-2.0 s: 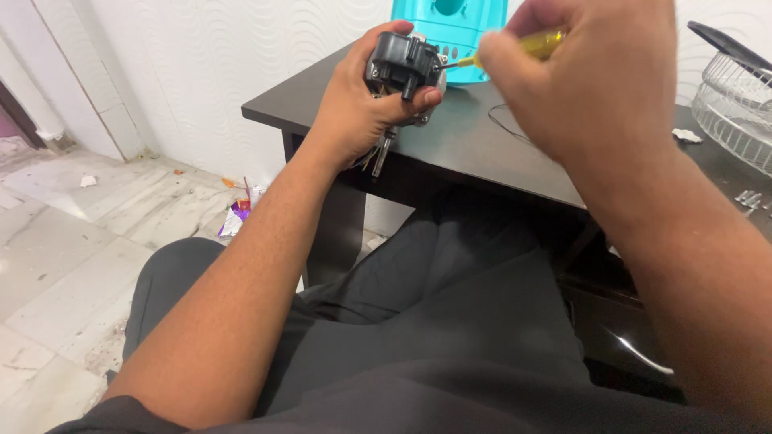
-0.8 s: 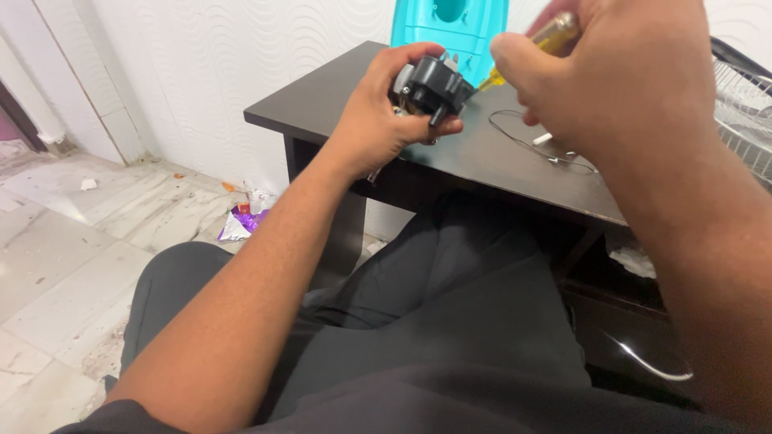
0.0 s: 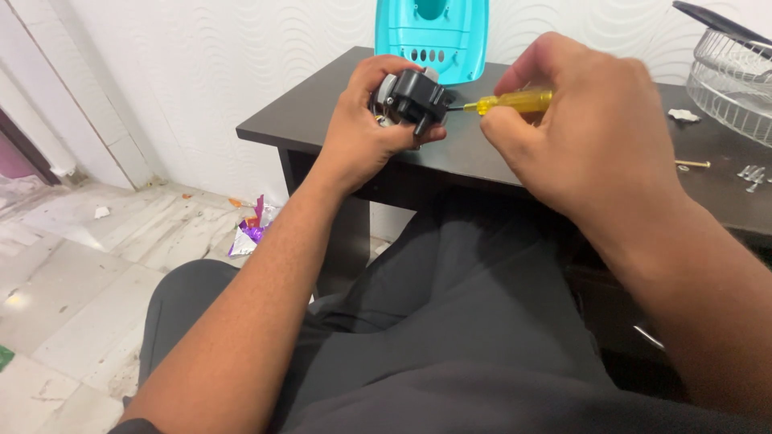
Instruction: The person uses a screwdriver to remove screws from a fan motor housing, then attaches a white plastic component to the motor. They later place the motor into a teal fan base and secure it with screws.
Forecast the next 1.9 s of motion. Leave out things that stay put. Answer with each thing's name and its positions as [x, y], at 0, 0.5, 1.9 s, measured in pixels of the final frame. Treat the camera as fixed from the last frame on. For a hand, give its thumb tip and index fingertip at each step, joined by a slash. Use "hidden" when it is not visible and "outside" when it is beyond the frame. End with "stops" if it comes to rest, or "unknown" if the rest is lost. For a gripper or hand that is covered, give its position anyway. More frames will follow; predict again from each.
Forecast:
fan motor with black gearbox: [410, 102] [401, 101] [375, 93]
yellow screwdriver: [504, 104] [492, 85] [423, 48]
left hand: [441, 137]/[419, 78] [432, 134]/[408, 76] [409, 109]/[376, 59]
right hand: [497, 109]/[516, 91] [478, 50]/[503, 54] [411, 41]/[423, 5]

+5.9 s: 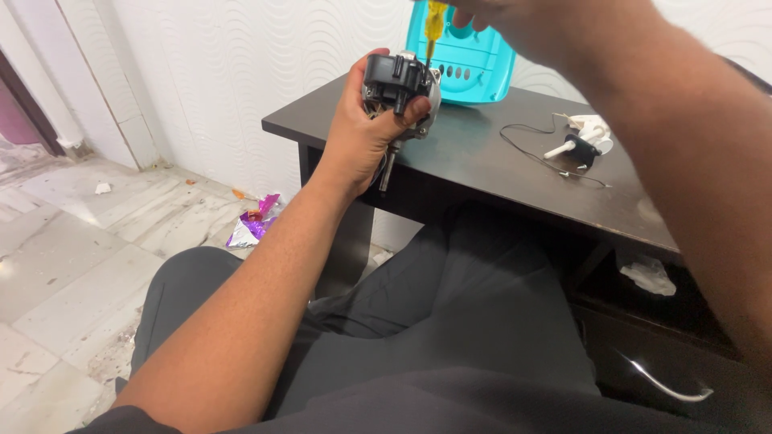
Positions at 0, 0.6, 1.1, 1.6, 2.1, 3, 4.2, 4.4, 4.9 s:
fan motor with black gearbox: [399, 94] [404, 95] [401, 93] [403, 93] [395, 91] [450, 94] [511, 140] stops
yellow screwdriver: hidden hidden [440, 31] [427, 39] [465, 32] [551, 162] [545, 165] [554, 147] [611, 133]
left hand: [422, 104]/[390, 54] [427, 106]/[396, 57] [423, 103]/[393, 57] [426, 102]/[397, 56] [417, 94]/[394, 67] [484, 92]/[429, 79] [499, 207]/[504, 98] [511, 193]/[522, 94] [525, 188]/[530, 102]

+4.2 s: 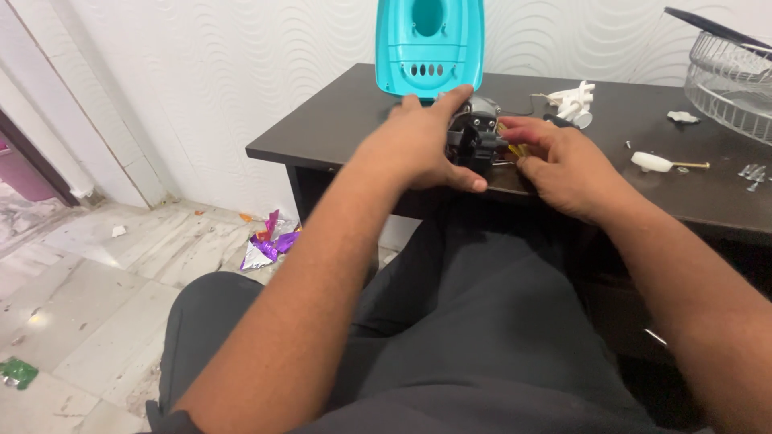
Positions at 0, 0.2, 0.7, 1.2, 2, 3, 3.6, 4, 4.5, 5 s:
yellow screwdriver: [515, 148] [520, 129] [568, 109] [558, 138] [554, 146] [554, 138] [556, 132] [546, 140] [552, 140] [556, 148]
left hand: [474, 198]/[463, 89] [483, 182]/[477, 84] [495, 175]/[486, 90] [500, 172]/[483, 87] [502, 172]/[482, 86] [499, 171]/[480, 91] [504, 180]/[481, 95] [504, 172]/[483, 95] [503, 175]/[488, 97] [502, 180]/[493, 99]
right hand: [526, 163]/[499, 139] [543, 144]/[518, 115] [587, 110]/[584, 107] [539, 138]/[545, 125] [535, 142]/[540, 128] [531, 131]/[529, 131] [545, 135]/[560, 119] [522, 140]/[554, 129] [549, 125]/[549, 142] [540, 149]/[549, 135]

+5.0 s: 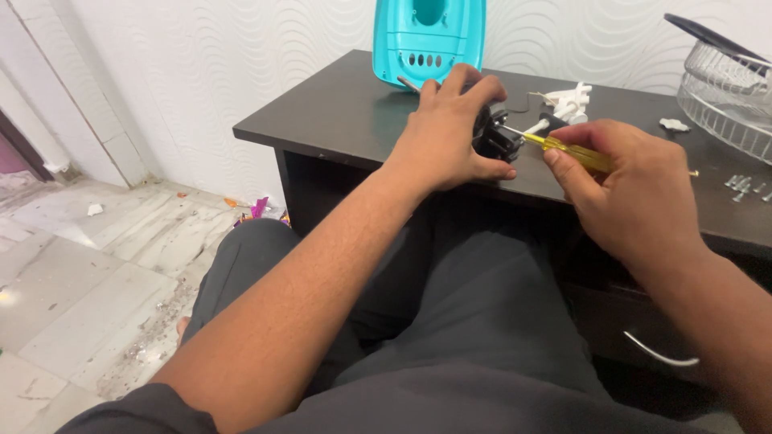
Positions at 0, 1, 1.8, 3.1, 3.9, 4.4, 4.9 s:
yellow screwdriver: [564, 149] [531, 141] [541, 144] [532, 137] [526, 135] [515, 137] [521, 139]
left hand: [505, 179]/[501, 96] [503, 180]/[512, 111] [502, 181]/[501, 95] stops
right hand: [548, 149]/[558, 136] [540, 153]/[539, 145] [552, 161]/[560, 160] [543, 132]/[537, 155] [535, 126]/[536, 148] [523, 141]/[526, 135] [540, 136]/[531, 138]

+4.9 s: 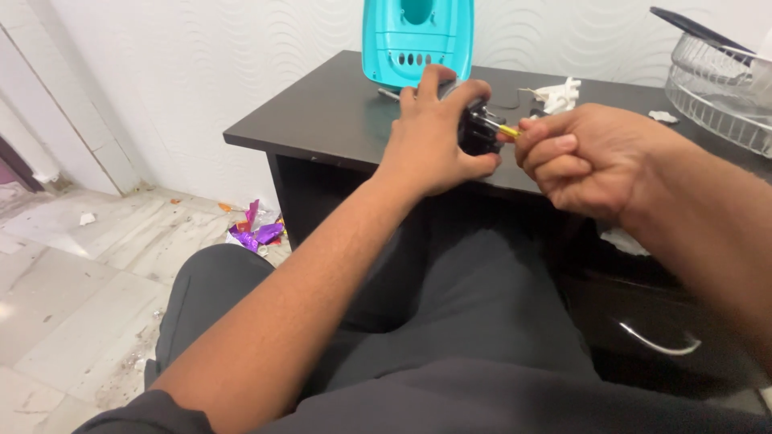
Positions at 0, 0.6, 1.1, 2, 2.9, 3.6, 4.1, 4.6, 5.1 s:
fan motor with black gearbox: [469, 119] [474, 121] [474, 119] [464, 121] [444, 119] [438, 105] [423, 95] stops
yellow screwdriver: [510, 131] [534, 140] [524, 136] [513, 134] [602, 177] stops
black gearbox cover with white shaft: [536, 115] [536, 115] [536, 115] [536, 115] [536, 115] [552, 99] [500, 105] [468, 97] [466, 105]
left hand: [489, 166]/[486, 93] [488, 172]/[489, 97] [488, 168]/[489, 94] [481, 165]/[480, 95] [446, 164]/[434, 78] [451, 135]/[418, 72] [438, 119]/[398, 68] [444, 122]/[404, 70] [450, 129]/[410, 74]
right hand: [528, 128]/[520, 131] [538, 149]/[537, 151] [536, 142]/[541, 137] [518, 136]/[517, 141] [614, 122]/[591, 107] [560, 106]/[552, 88] [502, 103]/[496, 120] [470, 101]/[480, 111] [474, 107]/[494, 113]

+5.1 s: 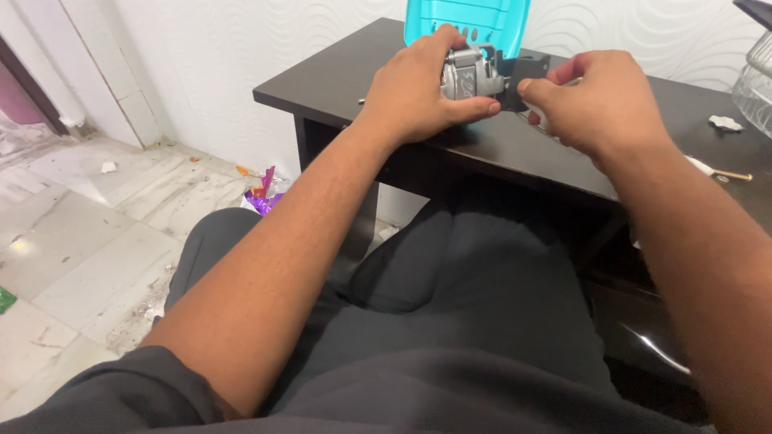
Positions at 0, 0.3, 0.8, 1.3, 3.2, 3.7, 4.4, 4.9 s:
fan motor with black gearbox: [473, 75] [475, 75] [478, 80] [478, 74] hidden hidden [467, 96] [461, 82]
black gearbox cover with white shaft: [527, 82] [524, 92] [525, 92] [534, 104] hidden hidden [518, 99] [511, 81]
right hand: [526, 89]/[545, 98] [524, 99]/[543, 104] [528, 99]/[546, 101] [533, 111]/[552, 111] unknown

